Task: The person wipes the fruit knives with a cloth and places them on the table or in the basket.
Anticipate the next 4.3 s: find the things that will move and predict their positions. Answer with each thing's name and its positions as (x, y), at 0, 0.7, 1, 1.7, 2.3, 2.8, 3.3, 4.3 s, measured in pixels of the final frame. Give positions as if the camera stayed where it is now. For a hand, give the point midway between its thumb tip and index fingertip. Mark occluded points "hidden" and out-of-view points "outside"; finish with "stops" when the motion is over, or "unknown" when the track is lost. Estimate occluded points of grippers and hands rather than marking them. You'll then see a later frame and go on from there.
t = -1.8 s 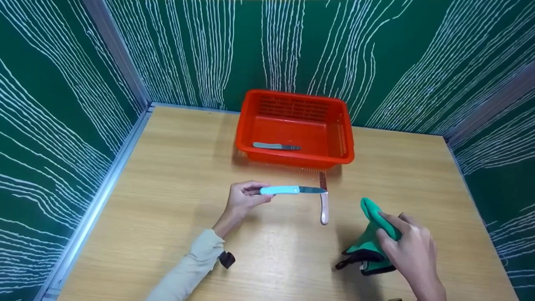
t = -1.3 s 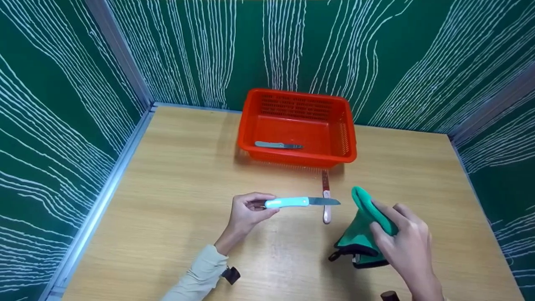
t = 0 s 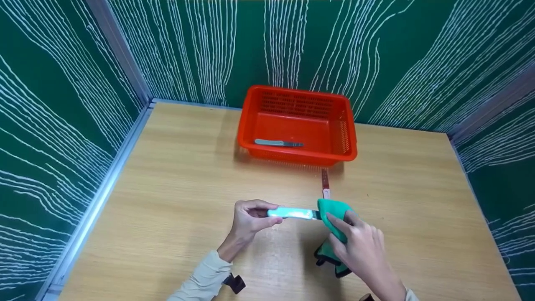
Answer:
green cloth with black trim: (334, 234) (352, 236) (346, 231) (332, 233) (341, 237) (351, 234) (342, 231) (338, 234)
right hand: (339, 221) (367, 215) (364, 210) (336, 219) (352, 217) (363, 212) (356, 211) (349, 216)

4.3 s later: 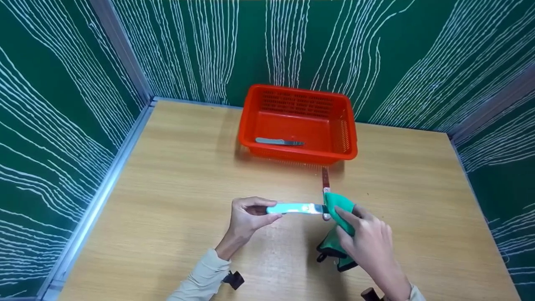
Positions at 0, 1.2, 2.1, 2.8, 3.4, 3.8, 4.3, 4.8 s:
green cloth with black trim: (338, 232) (340, 230) (336, 233) (349, 235) (350, 237) (353, 233) (341, 229) (334, 229)
right hand: (349, 213) (355, 211) (344, 216) (360, 214) (365, 216) (371, 213) (357, 209) (335, 216)

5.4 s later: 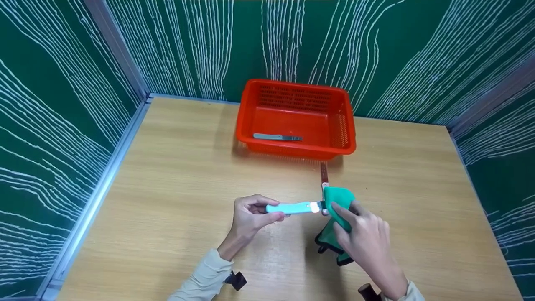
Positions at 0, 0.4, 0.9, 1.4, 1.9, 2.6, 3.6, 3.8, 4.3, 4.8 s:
right hand: (345, 210) (352, 207) (359, 205) (350, 205) (332, 213) (346, 208) (348, 206) (335, 210) (335, 209) (348, 208)

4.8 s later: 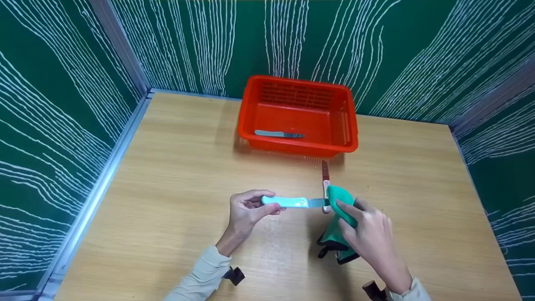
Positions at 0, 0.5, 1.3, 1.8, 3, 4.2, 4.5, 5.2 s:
light blue-handled fruit knife: (300, 202) (299, 200) (307, 202) (303, 201) (292, 141) (284, 119) (281, 119) (279, 124)
green cloth with black trim: (338, 225) (347, 222) (331, 221) (333, 222) (357, 230) (362, 230) stops
left hand: (287, 200) (285, 198) (294, 201) (290, 199) (277, 134) (276, 112) (275, 112) (274, 117)
right hand: (350, 206) (364, 202) (336, 209) (341, 206) (370, 207) (376, 207) (374, 206) (376, 210)

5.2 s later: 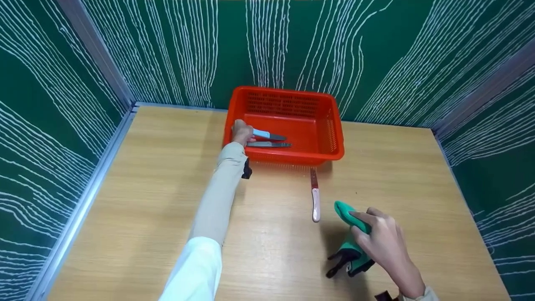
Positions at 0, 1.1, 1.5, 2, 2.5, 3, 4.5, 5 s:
left hand: (261, 128) (273, 117) (284, 127) (298, 155) (309, 179) (322, 193) (326, 200) (318, 197)

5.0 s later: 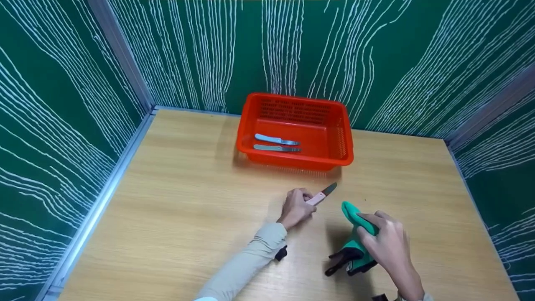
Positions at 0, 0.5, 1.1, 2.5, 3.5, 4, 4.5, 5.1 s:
pink-handled fruit knife: (319, 196) (313, 197) (310, 200) (309, 215) (303, 219) (300, 218) (302, 220) (306, 220)
green cloth with black trim: (354, 240) (355, 240) (355, 233) (332, 235) (339, 240) (349, 238) (345, 234) (335, 235)
left hand: (326, 202) (317, 196) (311, 201) (305, 218) (296, 221) (292, 221) (295, 223) (299, 223)
right hand: (371, 218) (372, 219) (372, 213) (336, 221) (352, 223) (367, 220) (364, 216) (341, 223)

